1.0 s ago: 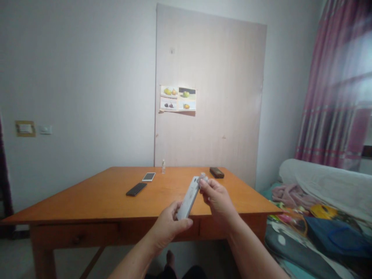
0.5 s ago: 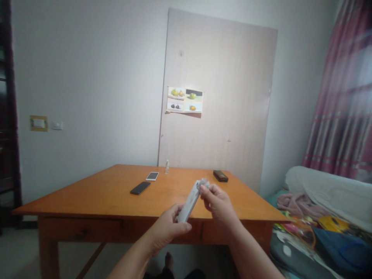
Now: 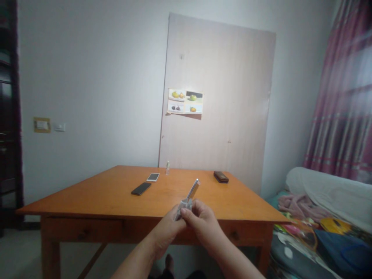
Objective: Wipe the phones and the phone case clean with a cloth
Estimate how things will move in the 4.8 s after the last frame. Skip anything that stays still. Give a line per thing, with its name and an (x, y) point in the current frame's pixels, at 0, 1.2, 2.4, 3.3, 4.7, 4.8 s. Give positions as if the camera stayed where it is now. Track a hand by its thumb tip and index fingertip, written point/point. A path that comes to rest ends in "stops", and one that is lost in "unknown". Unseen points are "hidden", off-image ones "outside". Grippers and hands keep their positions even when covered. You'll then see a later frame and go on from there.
white smartphone: (188, 198) (192, 202) (195, 206) (198, 202) stops
small gray cloth: (185, 206) (205, 187) (209, 193) (212, 189) (213, 189) (202, 203)
left hand: (196, 219)/(198, 210) (182, 210)/(189, 216) (185, 215)/(193, 218) (188, 211)/(194, 219) (189, 209)/(192, 223) (189, 208)/(193, 222)
right hand: (183, 210)/(185, 214) (203, 185)/(204, 188) (207, 190)/(209, 194) (208, 188)/(210, 192) (205, 189)/(207, 196) (199, 197)/(202, 204)

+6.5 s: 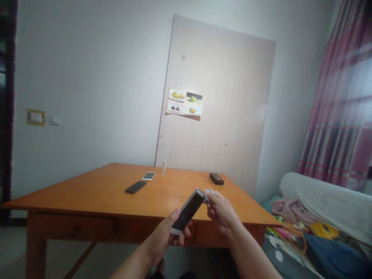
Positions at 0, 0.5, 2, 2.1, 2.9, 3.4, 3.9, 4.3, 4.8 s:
white smartphone: (188, 212) (184, 206) (183, 206) (184, 207) (186, 210) (185, 209) (185, 211) stops
small gray cloth: (208, 195) (200, 207) (198, 209) (200, 203) (202, 202) (198, 209) (198, 211) (199, 205) (207, 194)
left hand: (178, 209)/(191, 224) (175, 203)/(194, 216) (176, 205)/(195, 220) (176, 206)/(193, 222) (178, 209)/(194, 226) (176, 208)/(195, 226) (177, 210)/(195, 227) (177, 209)/(195, 228) (179, 206)/(195, 225)
right hand: (206, 189)/(209, 198) (197, 205)/(198, 208) (195, 208)/(192, 213) (199, 200)/(198, 206) (201, 201)/(202, 204) (198, 206)/(199, 210) (198, 208)/(199, 213) (200, 202)/(200, 208) (208, 190)/(208, 196)

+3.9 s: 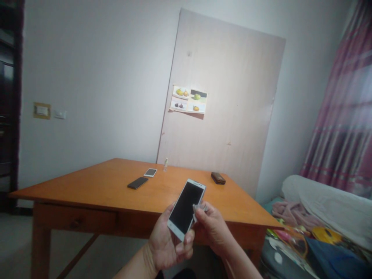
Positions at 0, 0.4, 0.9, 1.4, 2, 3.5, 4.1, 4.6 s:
white smartphone: (187, 208) (187, 208) (189, 209) (193, 210) (193, 201) (192, 207) (192, 201) (193, 207)
small gray cloth: (199, 209) (200, 203) (208, 192) (209, 191) (193, 204) (200, 196) (192, 206) (199, 195)
left hand: (178, 207)/(196, 225) (178, 206)/(196, 226) (180, 204)/(196, 222) (184, 209)/(189, 226) (187, 207)/(185, 219) (188, 211)/(183, 221) (186, 207)/(184, 219) (189, 211)/(184, 221)
right hand: (199, 206)/(200, 211) (202, 200)/(202, 206) (209, 188)/(209, 194) (209, 190)/(208, 195) (192, 204)/(192, 206) (200, 200)/(198, 200) (194, 208)/(191, 204) (197, 199)/(195, 200)

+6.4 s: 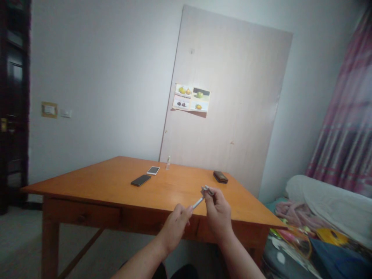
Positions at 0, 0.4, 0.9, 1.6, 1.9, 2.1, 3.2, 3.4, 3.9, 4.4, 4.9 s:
white smartphone: (196, 204) (198, 203) (199, 205) (193, 205) (187, 202) (189, 204) (185, 201) (188, 205) (189, 208) (191, 208) (176, 187)
small gray cloth: (206, 191) (210, 189) (211, 188) (214, 195) (200, 208) (211, 193) (199, 214) (209, 200) (212, 197) (214, 195) (210, 198)
left hand: (190, 206)/(188, 219) (190, 206)/(188, 219) (190, 208)/(190, 223) (183, 201)/(197, 214) (180, 197)/(193, 206) (182, 200)/(193, 209) (177, 200)/(193, 214) (179, 204)/(196, 217) (181, 205)/(196, 221) (182, 205)/(197, 222) (168, 185)/(180, 194)
right hand: (205, 195)/(202, 194) (209, 192)/(205, 190) (214, 185)/(210, 189) (213, 192)/(214, 199) (202, 202)/(201, 211) (209, 190)/(210, 196) (194, 212)/(196, 218) (204, 198)/(208, 207) (208, 194)/(210, 203) (213, 187)/(213, 195) (212, 190)/(211, 197)

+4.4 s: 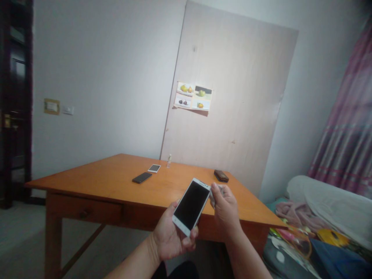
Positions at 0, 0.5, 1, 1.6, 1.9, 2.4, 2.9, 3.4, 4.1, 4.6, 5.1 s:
white smartphone: (191, 206) (177, 185) (176, 169) (178, 178) (179, 180) (177, 181) (177, 182) (175, 181) (179, 183) stops
small gray cloth: (215, 194) (210, 197) (210, 197) (204, 198) (197, 184) (184, 179) (184, 181) (177, 183) (188, 180) stops
left hand: (183, 202)/(198, 220) (169, 183)/(181, 192) (174, 171)/(170, 177) (181, 181)/(174, 178) (181, 183)/(174, 180) (180, 184)/(175, 181) (179, 186)/(174, 181) (173, 187)/(173, 179) (177, 189)/(177, 181) (179, 190)/(177, 177) (179, 190)/(177, 177)
right hand: (214, 185)/(214, 194) (213, 188)/(212, 196) (210, 189)/(210, 196) (203, 188)/(202, 194) (195, 178)/(195, 184) (185, 177)/(183, 175) (183, 181)/(184, 183) (176, 184)/(176, 186) (187, 179)/(186, 182) stops

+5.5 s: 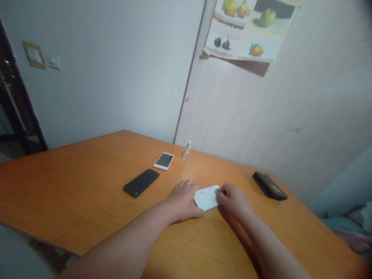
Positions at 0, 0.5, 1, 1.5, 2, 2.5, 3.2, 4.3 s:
small gray cloth: (219, 193) (216, 196) (208, 202) (210, 201) (217, 199) (216, 196) (212, 192) (207, 193)
right hand: (219, 193)/(219, 196) (218, 198)/(218, 200) (210, 205)/(211, 207) (214, 204)/(214, 205) (220, 201)/(220, 201) (217, 198)/(218, 201) (216, 196)/(210, 195) (211, 194)/(208, 195)

